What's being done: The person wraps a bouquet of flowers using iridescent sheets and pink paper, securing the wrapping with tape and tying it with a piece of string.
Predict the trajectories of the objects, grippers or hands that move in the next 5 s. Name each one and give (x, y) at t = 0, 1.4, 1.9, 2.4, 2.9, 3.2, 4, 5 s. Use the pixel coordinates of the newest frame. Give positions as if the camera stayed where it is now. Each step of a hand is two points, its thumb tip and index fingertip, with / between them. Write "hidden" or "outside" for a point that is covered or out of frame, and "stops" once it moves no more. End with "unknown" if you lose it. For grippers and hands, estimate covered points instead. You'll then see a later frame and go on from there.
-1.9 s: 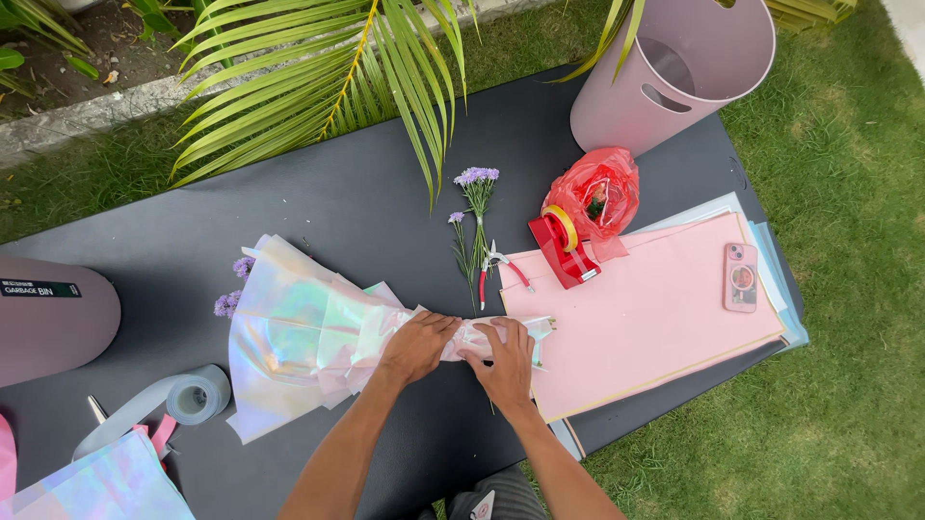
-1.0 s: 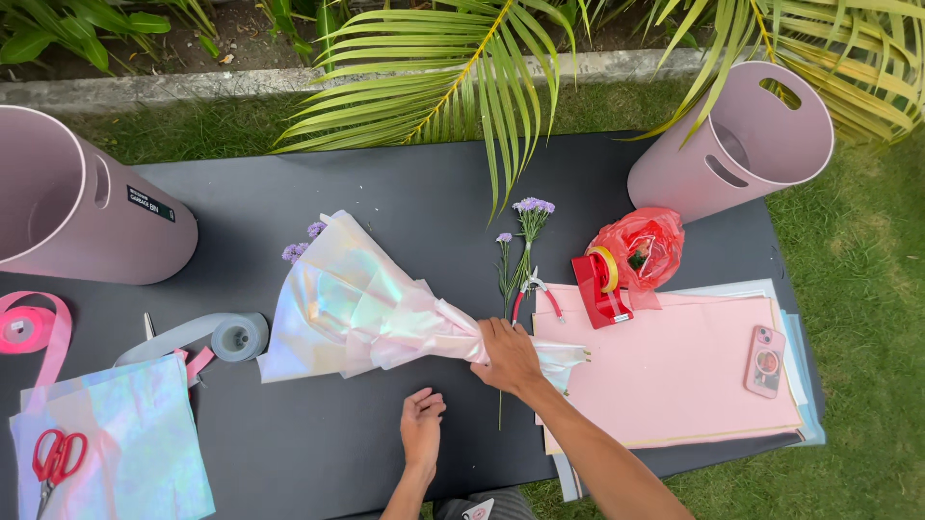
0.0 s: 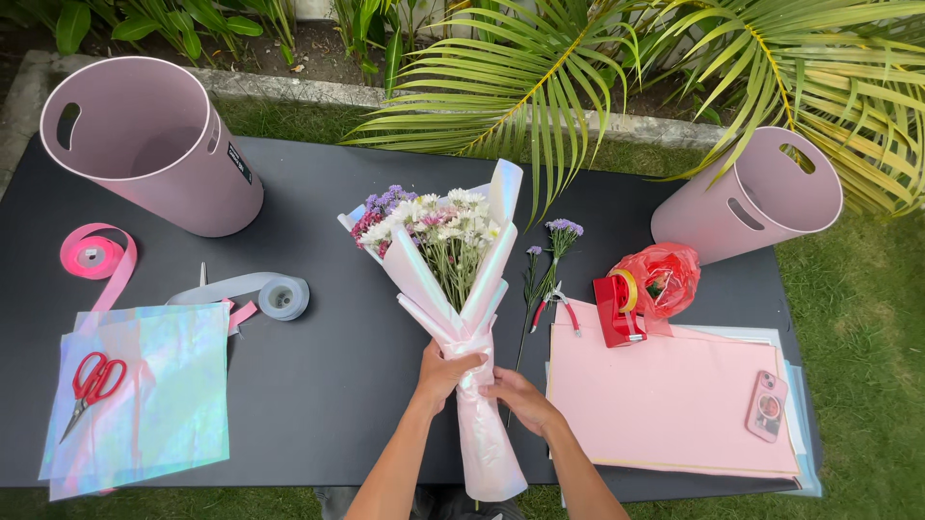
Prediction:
flower bouquet in iridescent wrap: (454, 300) (443, 310) (426, 300) (369, 323) (374, 325) (378, 322) (379, 323) (455, 309)
left hand: (482, 357)/(468, 336) (435, 373)/(445, 383) (471, 350)/(432, 358) (417, 370)/(422, 364) (434, 376)/(417, 367) (441, 370)/(415, 366) (437, 374)/(421, 372) (437, 382)/(423, 368)
right hand: (480, 388)/(470, 374) (436, 387)/(439, 383) (439, 397)/(448, 384) (444, 388)/(439, 372) (429, 388)/(429, 384) (433, 395)/(431, 395) (435, 387)/(439, 381) (458, 379)/(448, 391)

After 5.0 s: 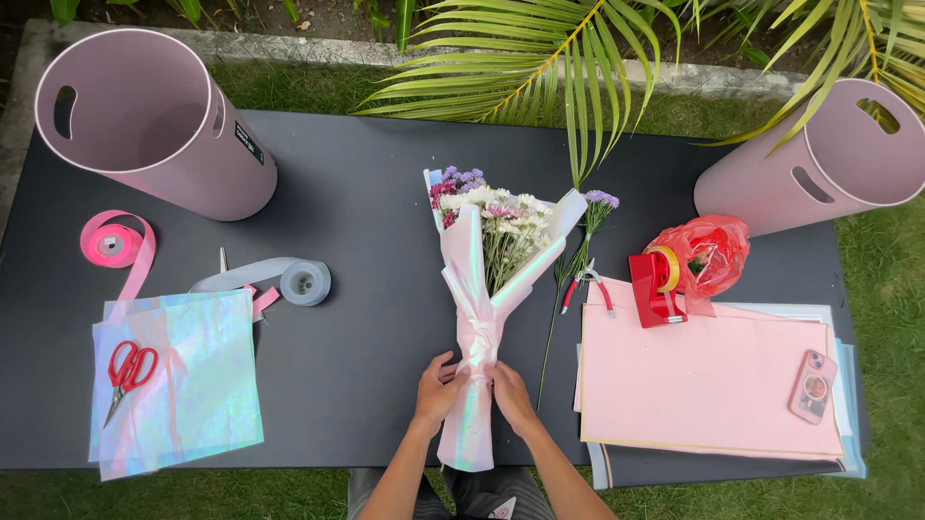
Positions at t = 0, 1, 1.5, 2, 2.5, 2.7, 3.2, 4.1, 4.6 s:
flower bouquet in iridescent wrap: (484, 292) (478, 291) (477, 291) (478, 286) (418, 288) stops
left hand: (468, 368)/(452, 351) (462, 358)/(468, 372) (464, 358)/(470, 362) (475, 358)/(488, 358) (471, 342)/(469, 354) (467, 344)/(458, 358) (463, 348)/(477, 354) (467, 344)/(461, 353) (482, 352)/(466, 353)
right hand: (489, 365)/(479, 376) (480, 372)/(474, 378) (476, 364)/(472, 372) (486, 360)/(490, 377) (453, 386)/(456, 364) (453, 393)/(462, 368) (458, 375)/(460, 369) (476, 367)/(471, 363) (475, 365)/(489, 349)

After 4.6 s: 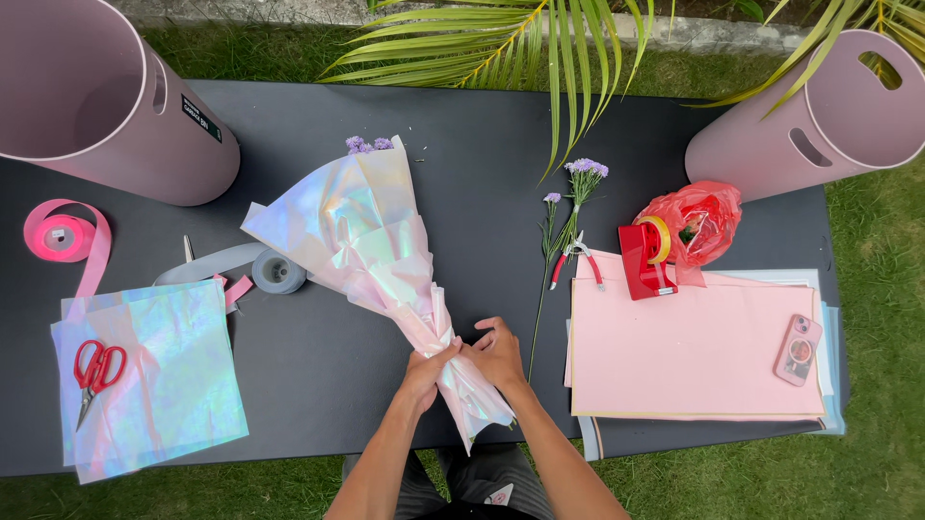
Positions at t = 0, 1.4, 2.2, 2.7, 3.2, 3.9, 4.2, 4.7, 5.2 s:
flower bouquet in iridescent wrap: (392, 274) (411, 278) (416, 275) (421, 283) (418, 275) stops
left hand: (468, 336)/(452, 337) (488, 336)/(505, 313) (492, 334)/(507, 306) (485, 332)/(500, 314) (496, 326)/(495, 318) stops
right hand: (462, 349)/(475, 332) (660, 283)/(673, 278) (665, 294)/(662, 307) (644, 321)/(643, 326) (515, 351)/(534, 316) (511, 327)/(547, 294) (513, 325)/(540, 293) (513, 320)/(542, 291) (521, 310)/(554, 290)

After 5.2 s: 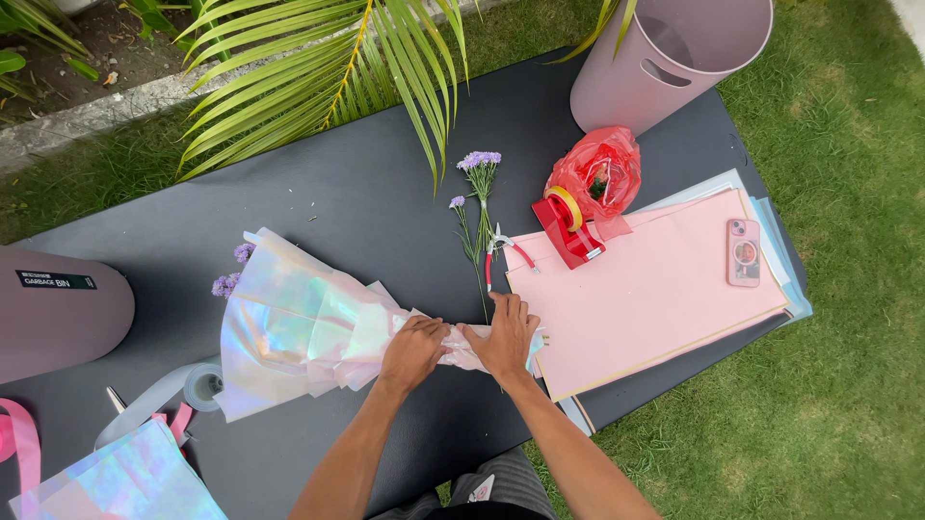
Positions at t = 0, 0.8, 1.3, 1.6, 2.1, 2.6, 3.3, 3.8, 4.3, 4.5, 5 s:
left hand: (448, 348)/(449, 334) (450, 347)/(455, 337) (448, 349)/(451, 335) (449, 348)/(447, 333) (441, 348)/(446, 337) (444, 347)/(455, 339) (439, 347)/(453, 339) (442, 350)/(453, 337) (439, 363)/(446, 334) (435, 371)/(438, 319) (436, 404)/(427, 398)
right hand: (466, 328)/(489, 297) (464, 337)/(460, 347) (462, 338)/(462, 344) (465, 334)/(464, 340) (455, 336)/(456, 341) (453, 339)/(460, 346) (448, 351)/(473, 359) (443, 366)/(460, 381) (454, 362)/(457, 339) (447, 353)/(450, 338) (449, 347)/(449, 342)

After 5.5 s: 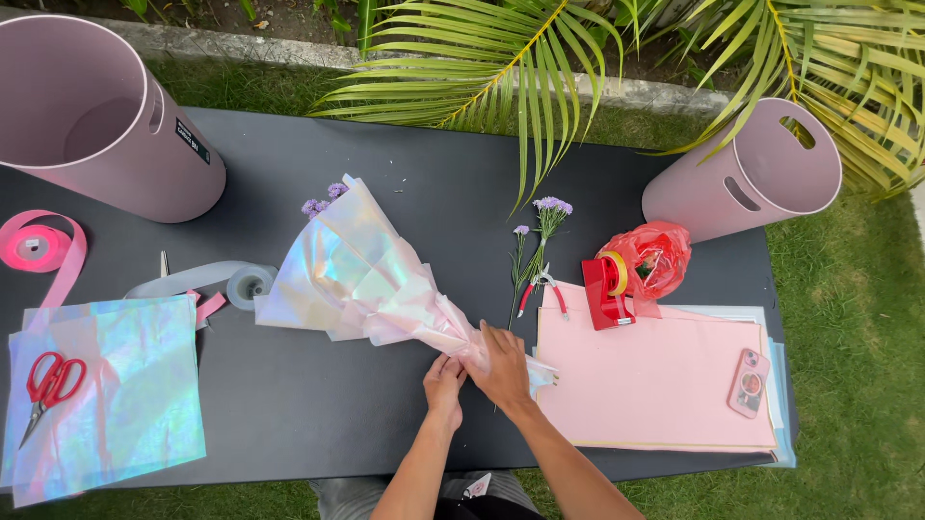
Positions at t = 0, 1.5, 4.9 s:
flower bouquet in iridescent wrap: (393, 296) (449, 290) (438, 299)
right hand: (463, 355)/(481, 322) (445, 368)/(444, 361) unknown

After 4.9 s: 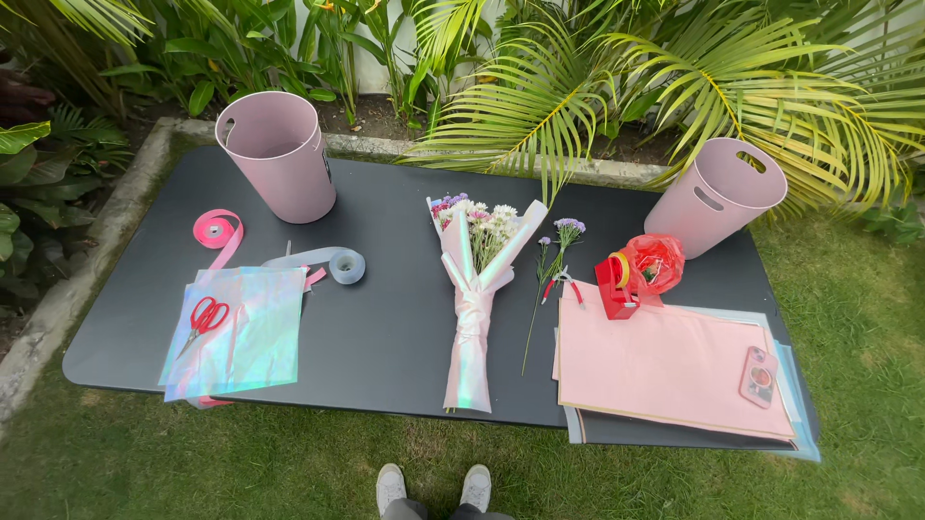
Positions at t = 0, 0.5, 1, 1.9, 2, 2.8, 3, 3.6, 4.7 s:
iridescent sheet with pale lavender back: (240, 332) (240, 332) (240, 332) (238, 297) (240, 289) (323, 261) (351, 301) (372, 356) (381, 350)

